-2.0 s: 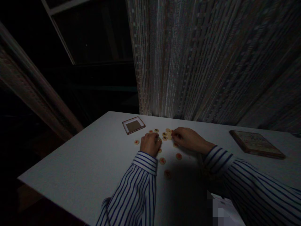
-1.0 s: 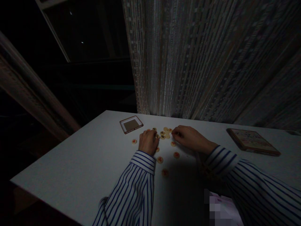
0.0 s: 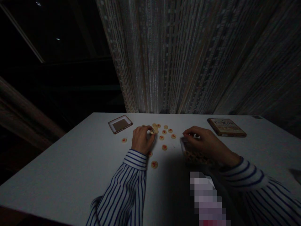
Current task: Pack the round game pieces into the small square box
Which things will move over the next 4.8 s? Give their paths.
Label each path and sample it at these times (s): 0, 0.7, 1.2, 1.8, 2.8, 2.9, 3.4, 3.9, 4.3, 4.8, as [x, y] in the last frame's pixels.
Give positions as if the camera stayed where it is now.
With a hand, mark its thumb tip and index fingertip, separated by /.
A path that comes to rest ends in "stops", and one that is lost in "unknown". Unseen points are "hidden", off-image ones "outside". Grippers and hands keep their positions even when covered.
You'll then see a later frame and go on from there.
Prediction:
round wooden game piece with black character: [152, 131] [158, 133] [170, 134] [191, 136] [197, 146] [197, 147] stops
left hand: [153, 134]/[152, 129] [158, 136]/[157, 131] [169, 138]/[168, 132] [190, 138]/[189, 133] [195, 149]/[194, 144] [196, 149]/[194, 144] [197, 149]/[194, 143] [193, 145]/[195, 143] [196, 147]/[196, 145] [196, 146]/[196, 145]
right hand: [186, 135]/[183, 135] [204, 142]/[201, 142] [209, 140]/[206, 144] [212, 139]/[209, 144] [201, 148]/[199, 145] [201, 148]/[199, 145] [202, 147]/[199, 145] stops

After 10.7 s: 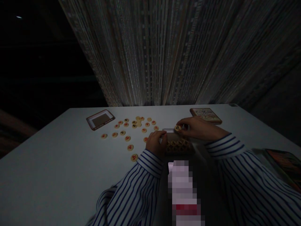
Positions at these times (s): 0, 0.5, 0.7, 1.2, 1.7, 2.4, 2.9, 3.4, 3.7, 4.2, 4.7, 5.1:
round wooden game piece with black character: [178, 129] [178, 134] [178, 135] [177, 137] stops
right hand: [179, 130]/[177, 128] [180, 135]/[177, 133] [179, 137]/[177, 135] [180, 138]/[177, 137] [180, 138]/[176, 136] [181, 138]/[177, 138] [182, 138]/[177, 137] [182, 137]/[177, 136] [184, 135]/[179, 133] [182, 126]/[180, 127] [183, 136]/[177, 135] [183, 138]/[176, 137]

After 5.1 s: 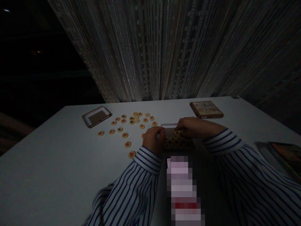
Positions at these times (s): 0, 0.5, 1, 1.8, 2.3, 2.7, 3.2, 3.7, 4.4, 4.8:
round wooden game piece with black character: [132, 119] [132, 119] [132, 119] [132, 119] [131, 117] [131, 116] [130, 116] [128, 111] [130, 98] [143, 107]
left hand: [162, 131]/[164, 130] [162, 131]/[164, 130] [162, 131]/[164, 129] [123, 118]/[127, 115] [131, 117]/[130, 114] [132, 118]/[132, 116] [130, 118]/[131, 116] [128, 111]/[129, 108] [131, 102]/[129, 91] [144, 112]/[143, 98]
right hand: [183, 133]/[175, 132] [182, 133]/[176, 132] [181, 118]/[177, 118] [159, 116]/[157, 117] [149, 113]/[148, 115] [146, 114]/[145, 115] [144, 115]/[143, 116] [146, 114]/[145, 115] [158, 111]/[155, 111] [173, 114]/[168, 113]

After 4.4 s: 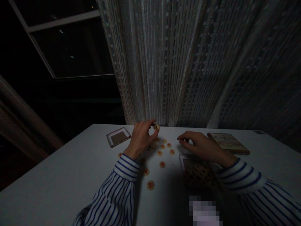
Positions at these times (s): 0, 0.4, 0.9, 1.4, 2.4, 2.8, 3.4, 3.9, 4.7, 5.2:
round wooden game piece with black character: [157, 127] [170, 138] [186, 149] [193, 165] [198, 166] [197, 167] [196, 167] [201, 164] [194, 160] [193, 163]
left hand: [157, 130]/[156, 121] [170, 142]/[169, 130] [187, 154]/[185, 139] [195, 169]/[192, 156] [194, 165]/[197, 163] [194, 165]/[195, 163] [193, 165]/[195, 163] [184, 160]/[184, 158] [181, 164]/[183, 160] [180, 164]/[183, 161]
right hand: [181, 141]/[177, 141] [197, 147]/[190, 145] [208, 153]/[202, 151] [203, 165]/[199, 164] [202, 168]/[198, 164] [202, 170]/[196, 165] [199, 174]/[192, 164] [202, 170]/[197, 161] [197, 163]/[192, 158] [195, 164]/[193, 164]

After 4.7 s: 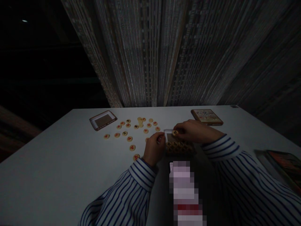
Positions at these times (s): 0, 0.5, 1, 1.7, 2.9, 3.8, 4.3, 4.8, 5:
round wooden game piece with black character: [175, 133] [174, 136] [173, 137] stops
right hand: [177, 135]/[174, 132] [176, 137]/[174, 137] [174, 138]/[173, 138] [175, 139]/[173, 138] [176, 138]/[172, 138] [178, 138]/[171, 137] [178, 138]/[170, 138] stops

